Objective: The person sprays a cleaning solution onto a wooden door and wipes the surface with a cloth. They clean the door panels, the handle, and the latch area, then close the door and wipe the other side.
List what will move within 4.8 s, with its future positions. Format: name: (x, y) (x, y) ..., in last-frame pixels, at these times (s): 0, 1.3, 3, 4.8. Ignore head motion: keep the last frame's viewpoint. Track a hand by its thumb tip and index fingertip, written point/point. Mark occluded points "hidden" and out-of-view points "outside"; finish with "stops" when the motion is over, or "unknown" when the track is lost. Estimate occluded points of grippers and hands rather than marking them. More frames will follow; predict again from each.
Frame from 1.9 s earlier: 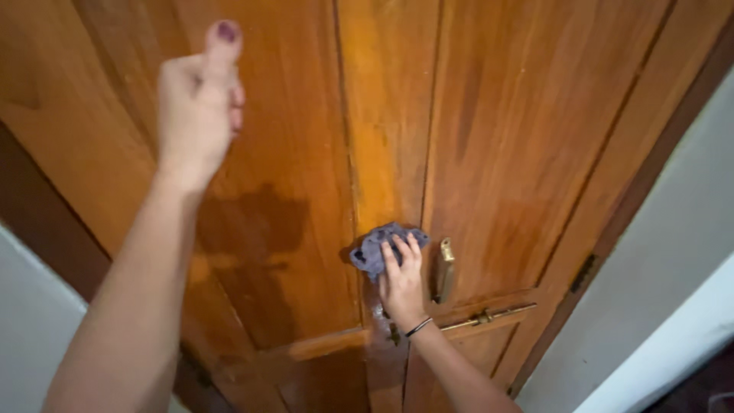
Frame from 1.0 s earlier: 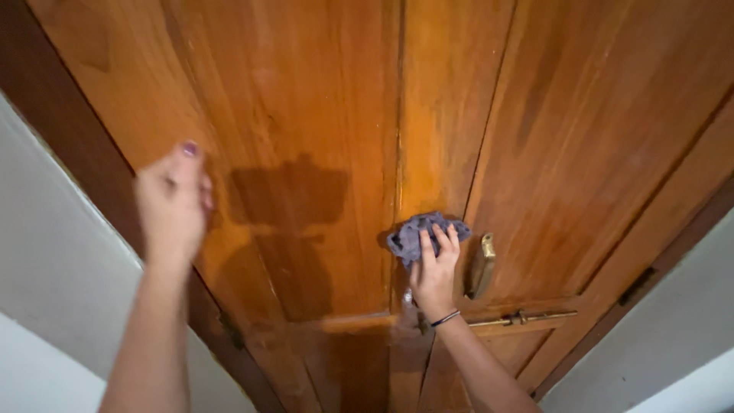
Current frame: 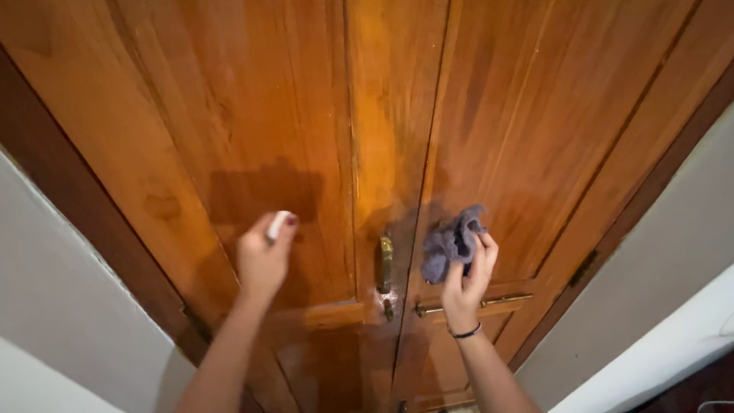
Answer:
grey-purple cleaning cloth: (452, 243) outside (348, 6) (315, 221)
small white spray bottle: (278, 226) (145, 252) (173, 253) (178, 252)
left hand: (293, 219)/(291, 220) (170, 227)/(174, 235) (195, 232)/(195, 237) (198, 232)/(192, 236)
right hand: (459, 253)/(465, 231) outside (343, 33)/outside (328, 244)/(284, 224)

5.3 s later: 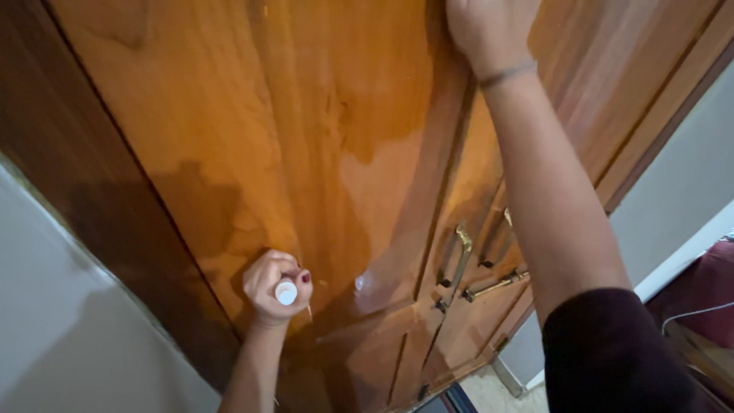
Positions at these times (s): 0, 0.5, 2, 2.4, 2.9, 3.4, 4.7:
grey-purple cleaning cloth: (356, 157) (293, 37) hidden (289, 191) (303, 80) outside outside
small white spray bottle: (286, 293) (288, 291) (281, 296) (277, 292) (280, 300) (284, 302) (206, 373)
left hand: (307, 264)/(293, 270) (307, 263)/(294, 268) (299, 269)/(286, 274) (296, 264)/(283, 270) (298, 271)/(286, 277) (303, 274)/(286, 280) (225, 339)/(227, 345)

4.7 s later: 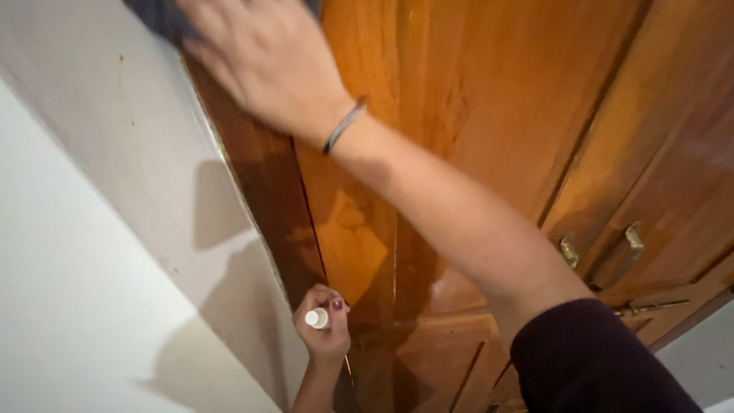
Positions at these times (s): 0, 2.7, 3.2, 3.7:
grey-purple cleaning cloth: (172, 14) hidden (311, 149) (158, 15)
small white spray bottle: (318, 318) (262, 258) (275, 244) (266, 242)
left hand: (336, 295)/(336, 300) (278, 241)/(283, 243) (290, 226)/(296, 233) (284, 229)/(291, 234)

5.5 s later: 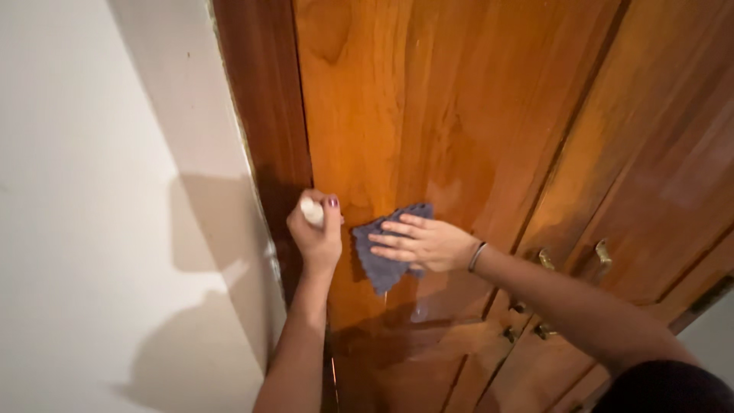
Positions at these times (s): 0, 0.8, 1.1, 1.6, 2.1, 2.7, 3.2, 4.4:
grey-purple cleaning cloth: (390, 244) (423, 3) (429, 215) (436, 38) outside (496, 252) (530, 39) (446, 37)
small white spray bottle: (312, 212) (323, 226) (327, 228) (325, 235) (322, 231) (323, 229) (323, 233) (327, 239)
left hand: (332, 197)/(331, 209) (340, 208)/(337, 217) (344, 209)/(340, 217) (345, 215)/(339, 219) (344, 212)/(337, 218) (343, 208)/(338, 214) (343, 211)/(336, 220) (350, 216)/(340, 225)
right hand: (413, 263)/(375, 243) (447, 61)/(433, 5) (424, 243)/(409, 209) (441, 82)/(430, 20) (572, 4)/outside (481, 258)/(514, 229) (497, 55)/(545, 7) (456, 42)/(458, 20)

